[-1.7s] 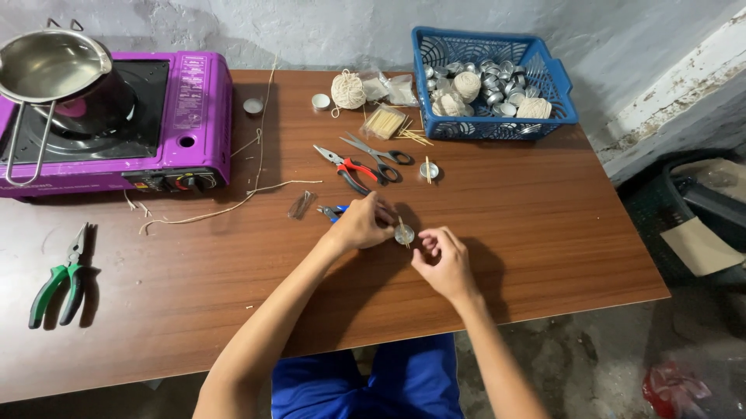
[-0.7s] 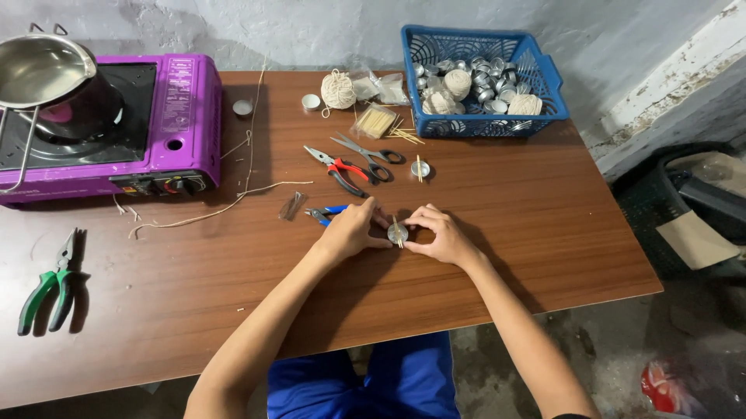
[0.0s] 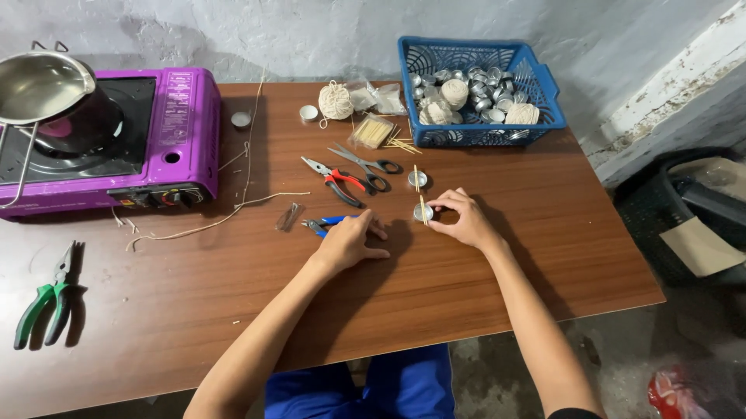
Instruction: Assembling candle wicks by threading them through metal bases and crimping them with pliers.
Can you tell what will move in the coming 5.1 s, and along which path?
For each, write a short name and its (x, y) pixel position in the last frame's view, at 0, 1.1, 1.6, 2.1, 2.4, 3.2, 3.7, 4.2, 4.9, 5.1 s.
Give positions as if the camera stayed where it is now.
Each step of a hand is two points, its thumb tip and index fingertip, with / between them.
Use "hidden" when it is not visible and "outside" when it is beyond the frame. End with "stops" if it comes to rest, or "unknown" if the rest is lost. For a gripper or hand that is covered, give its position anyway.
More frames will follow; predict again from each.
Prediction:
empty metal tealight cup: hidden hidden hidden hidden hidden hidden (507, 69) (383, 219) (313, 279) (313, 279)
small clear bag of wire pieces: (288, 216) (288, 216) (288, 216) (288, 216) (288, 216) (288, 216) (288, 216) (293, 208) (301, 197) (313, 195)
left hand: (386, 257)/(379, 229) (388, 247)/(384, 243) (387, 241)/(383, 236) (387, 241)/(383, 236) (388, 240)/(382, 235) (388, 240)/(383, 236) (390, 244)/(380, 235) (311, 206)/(312, 180) (300, 203)/(295, 198) (315, 203)/(310, 195)
right hand: (429, 226)/(428, 207) (491, 111)/(511, 114) (496, 95)/(516, 95) (497, 107)/(503, 94) (498, 106)/(501, 90) (522, 95)/(510, 82) (504, 77)/(505, 67) (388, 218)/(376, 216) (328, 259)/(331, 227) (328, 206)/(335, 185)

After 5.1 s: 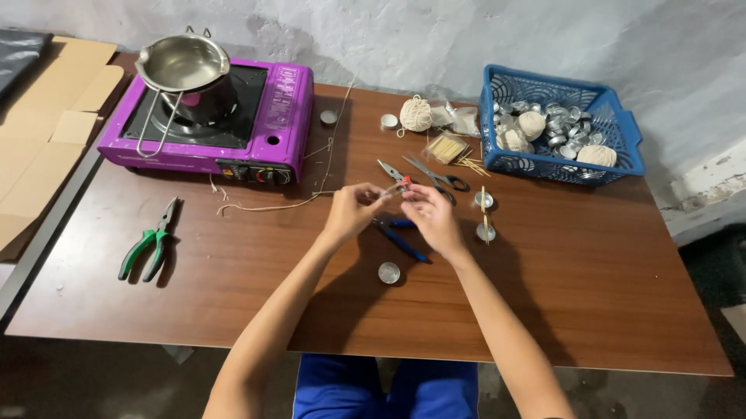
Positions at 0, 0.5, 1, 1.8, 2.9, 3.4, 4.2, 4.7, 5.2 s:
blue-handled wire cutters: (400, 235) (400, 235) (400, 235) (400, 235) (391, 225) (414, 221) (388, 216) (399, 219) (407, 222)
small clear bag of wire pieces: (390, 193) (383, 206) (381, 208) (359, 191) (358, 186) (362, 187) (368, 190) (369, 196) (375, 204)
left hand: (391, 201)/(386, 193) (393, 210)/(391, 198) (388, 214)/(388, 201) (369, 193)/(363, 184) (369, 183)/(361, 182) (371, 184)/(365, 185) (376, 189)/(370, 189) (377, 200)/(376, 191) (389, 203)/(388, 192)
right hand: (402, 206)/(410, 187) (390, 211)/(391, 201) (398, 209)/(396, 199) (404, 205)/(413, 186) (398, 235)/(405, 208) (419, 226)/(404, 210) (393, 206)/(375, 225) (400, 203)/(392, 229) (406, 211)/(406, 238)

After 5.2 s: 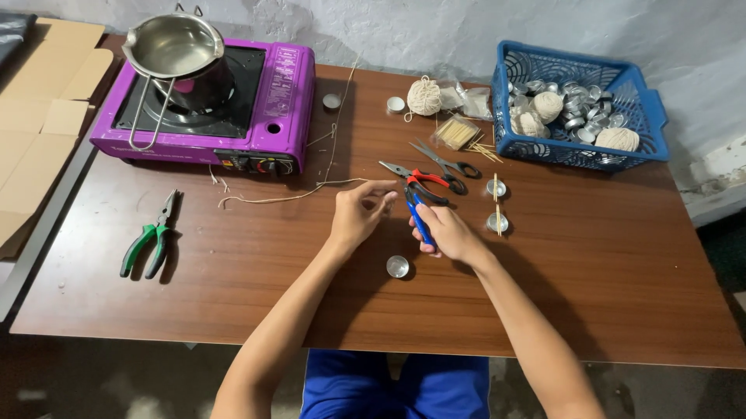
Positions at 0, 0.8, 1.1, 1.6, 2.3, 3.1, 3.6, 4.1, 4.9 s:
blue-handled wire cutters: (418, 216) (408, 218) (406, 219) (403, 220) (423, 224) (439, 238) (441, 244) stops
black-handled scissors: (446, 165) (446, 165) (446, 165) (446, 165) (446, 165) (446, 165) (444, 164) (445, 163) (411, 203)
small clear bag of wire pieces: (385, 198) (386, 199) (387, 200) (387, 200) (376, 197) (348, 226) stops
left hand: (400, 197)/(399, 185) (392, 188)/(396, 182) (394, 188)/(397, 181) (394, 189)/(396, 181) (385, 188)/(388, 182) (360, 195)/(359, 189) (369, 180)/(365, 177) (377, 174)/(379, 173) (378, 177)/(359, 174)
right hand: (418, 206)/(417, 234) (406, 208)/(400, 238) (403, 206)/(394, 237) (402, 206)/(392, 238) (413, 214)/(413, 245) (431, 251)/(454, 226) (463, 185)/(460, 172) (457, 178)/(455, 161) (408, 228)/(409, 215)

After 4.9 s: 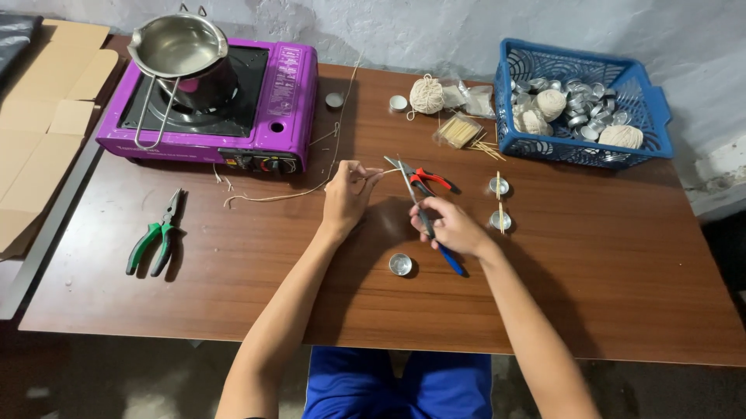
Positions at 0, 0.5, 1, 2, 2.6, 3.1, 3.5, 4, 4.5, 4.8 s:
black-handled scissors: (415, 201) (400, 200) (395, 204) (452, 165) (445, 169) (413, 145) stops
left hand: (382, 176)/(363, 172) (383, 181)/(366, 173) (380, 187)/(367, 173) (367, 193)/(358, 188) (368, 196)/(361, 193) stops
right hand: (412, 226)/(413, 213) (387, 214)/(393, 221) (390, 221)/(399, 229) (463, 188)/(468, 167) (464, 181)/(454, 166) (445, 138)/(444, 132) (441, 139)/(444, 140) (451, 149)/(443, 145) (444, 147)/(440, 146) (442, 143)/(448, 142)

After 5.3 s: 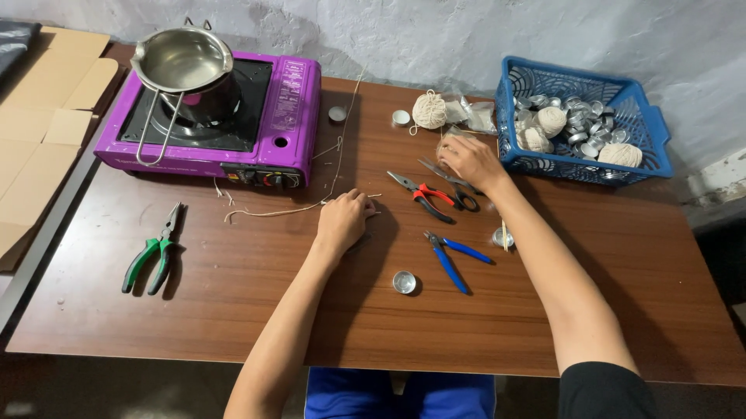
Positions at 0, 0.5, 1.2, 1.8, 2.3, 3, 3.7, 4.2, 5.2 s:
wooden toothpick: hidden (444, 179) (425, 217) (412, 204) (398, 192) (397, 195) (397, 195) (417, 209) (417, 222)
wooden toothpick: hidden hidden hidden hidden hidden hidden hidden (420, 206) (418, 224)
left hand: (373, 213)/(364, 210) (377, 212)/(369, 204) (419, 226)/(419, 219) (406, 214)/(407, 208) (396, 200)/(396, 196) (396, 203)/(396, 199) (395, 204)/(395, 200) (415, 216)/(417, 211) (411, 229)/(407, 216)
right hand: (441, 162)/(443, 155) (453, 165)/(449, 166) (426, 208)/(426, 204) (476, 154)/(475, 153) (441, 158)/(441, 160) (441, 155)/(442, 157) (437, 158)/(441, 158) (419, 204)/(418, 197) (413, 213)/(418, 202)

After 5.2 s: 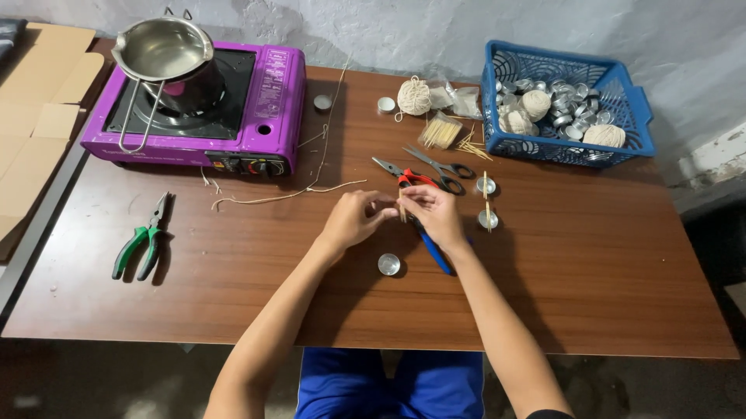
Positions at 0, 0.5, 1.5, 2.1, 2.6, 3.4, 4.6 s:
wooden toothpick: (402, 207) (352, 163) (351, 162) (363, 170) (366, 173) (365, 171) (401, 197)
wooden toothpick: (403, 209) (355, 164) (353, 163) (364, 171) (368, 172) (367, 171) (403, 197)
left hand: (396, 214)/(393, 202) (365, 180)/(360, 172) (363, 177)/(356, 168) (370, 187)/(365, 178) (371, 189)/(369, 182) (370, 188)/(367, 182) (400, 210)/(401, 204)
right hand: (398, 198)/(403, 188) (404, 219)/(394, 202) (403, 230)/(392, 212) (402, 217)/(398, 216) (403, 230)/(400, 210) (408, 217)/(409, 215) (403, 222)/(406, 218)

